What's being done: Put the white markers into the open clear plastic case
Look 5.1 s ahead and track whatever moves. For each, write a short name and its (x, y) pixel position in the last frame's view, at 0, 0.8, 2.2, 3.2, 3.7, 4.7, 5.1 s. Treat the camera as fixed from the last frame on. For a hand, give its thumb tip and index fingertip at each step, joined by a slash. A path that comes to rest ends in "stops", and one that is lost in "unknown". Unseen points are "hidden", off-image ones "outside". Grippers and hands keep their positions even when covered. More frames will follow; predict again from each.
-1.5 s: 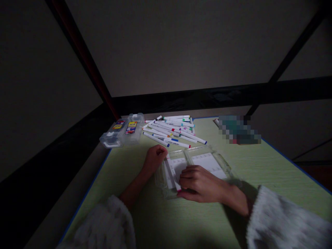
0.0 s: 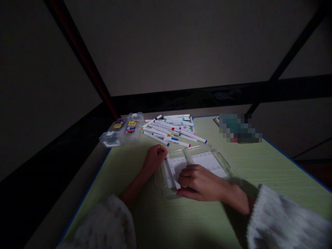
white marker with pink cap: (173, 173) (173, 173) (171, 174) (168, 174) (168, 175) stops
right hand: (177, 194)/(184, 190) (178, 193)/(185, 191) (173, 194)/(181, 191) (170, 194)/(179, 193) (170, 195)/(179, 194) (177, 191)/(167, 173) (176, 192)/(167, 175)

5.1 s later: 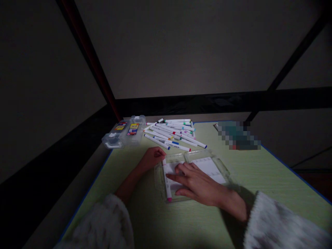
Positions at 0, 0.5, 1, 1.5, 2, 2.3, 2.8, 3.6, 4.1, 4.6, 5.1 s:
white marker with blue cap: (157, 142) (157, 142) (157, 142) (157, 141) (156, 143) (156, 144) (155, 144) (156, 144) (159, 142) (175, 156) (179, 159)
left hand: (164, 158)/(165, 157) (165, 158)/(165, 157) (162, 153)/(164, 151) (159, 150)/(163, 143) (158, 150)/(162, 145) (158, 150)/(162, 146) (158, 150)/(163, 147) (161, 149)/(164, 147) (163, 148)/(166, 145) (175, 161)/(181, 157) (179, 167)/(186, 161)
right hand: (176, 195)/(168, 178) (176, 194)/(167, 177) (174, 193)/(167, 178) (174, 193)/(165, 177) (174, 192)/(165, 177) (174, 192)/(166, 177) (174, 191)/(165, 177) (174, 191)/(166, 177) (176, 179)/(172, 175) (184, 168)/(183, 162) (187, 171)/(184, 168)

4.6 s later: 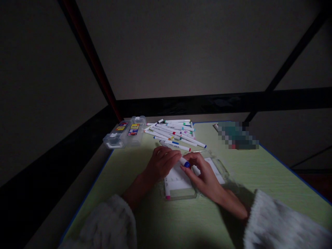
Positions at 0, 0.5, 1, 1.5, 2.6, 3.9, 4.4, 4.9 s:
white marker with blue cap: (176, 156) (179, 159) (184, 161) (181, 161) (172, 176) stops
left hand: (175, 160)/(182, 157) (180, 166)/(186, 161) (170, 156)/(172, 149) (170, 156)/(174, 153) (166, 153)/(170, 152) (170, 156)/(170, 153) stops
right hand: (184, 168)/(183, 161) (188, 170)/(184, 167) (191, 170)/(193, 166) (188, 172)/(184, 167) (178, 191)/(171, 189) (178, 192)/(170, 195) (178, 193)/(170, 195) (176, 192)/(173, 196)

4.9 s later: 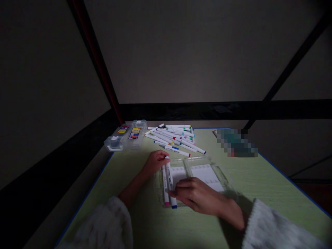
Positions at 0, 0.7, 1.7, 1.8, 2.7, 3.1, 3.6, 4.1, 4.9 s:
white marker with blue cap: (171, 182) (170, 182) (171, 174) (171, 172) (177, 160) (177, 159) (176, 159) (178, 156) (213, 140)
left hand: (169, 161)/(169, 157) (169, 161)/(168, 156) (165, 153)/(163, 150) (164, 151)/(162, 149) (161, 148)/(161, 150) (160, 147)/(160, 151) (160, 144)/(158, 153) (159, 145)/(160, 152) (160, 149)/(159, 153)
right hand: (176, 197)/(172, 202) (176, 198)/(169, 199) (179, 185)/(167, 183) (181, 182)/(169, 181) (185, 164)/(182, 163) (189, 164)/(185, 162) (190, 164)/(186, 162) (194, 162)/(189, 159) (224, 149)/(224, 150)

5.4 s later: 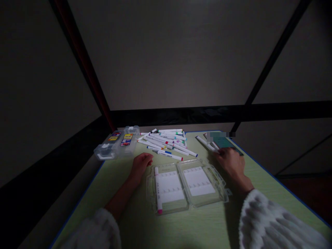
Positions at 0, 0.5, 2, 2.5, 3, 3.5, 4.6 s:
left hand: (153, 156)/(153, 160) (153, 156)/(153, 160) (153, 157)/(153, 159) (158, 161)/(157, 161) (156, 170)/(158, 165) (152, 172)/(157, 165) (153, 172)/(157, 165)
right hand: (217, 153)/(219, 153) (215, 154)/(220, 156) (217, 153)/(222, 155) (217, 153)/(221, 153) (210, 150)/(210, 151) (183, 166)/(182, 161) (180, 164)/(176, 160)

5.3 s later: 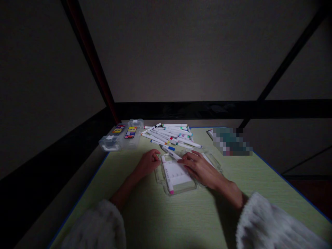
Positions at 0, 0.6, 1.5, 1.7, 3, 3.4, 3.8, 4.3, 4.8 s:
white marker with red cap: (175, 155) (172, 160) (170, 168) (171, 171) (172, 175) stops
left hand: (158, 162)/(161, 156) (161, 154)/(165, 148) (163, 157)/(168, 153) (163, 158)/(169, 155) (164, 161)/(171, 159) stops
right hand: (184, 167)/(176, 163) (183, 175)/(173, 175) (179, 183)/(171, 183) (180, 184)/(171, 185) (182, 180)/(170, 178) (181, 180)/(170, 179) (181, 179)/(171, 179) (180, 181)/(171, 179) (172, 189)/(173, 181)

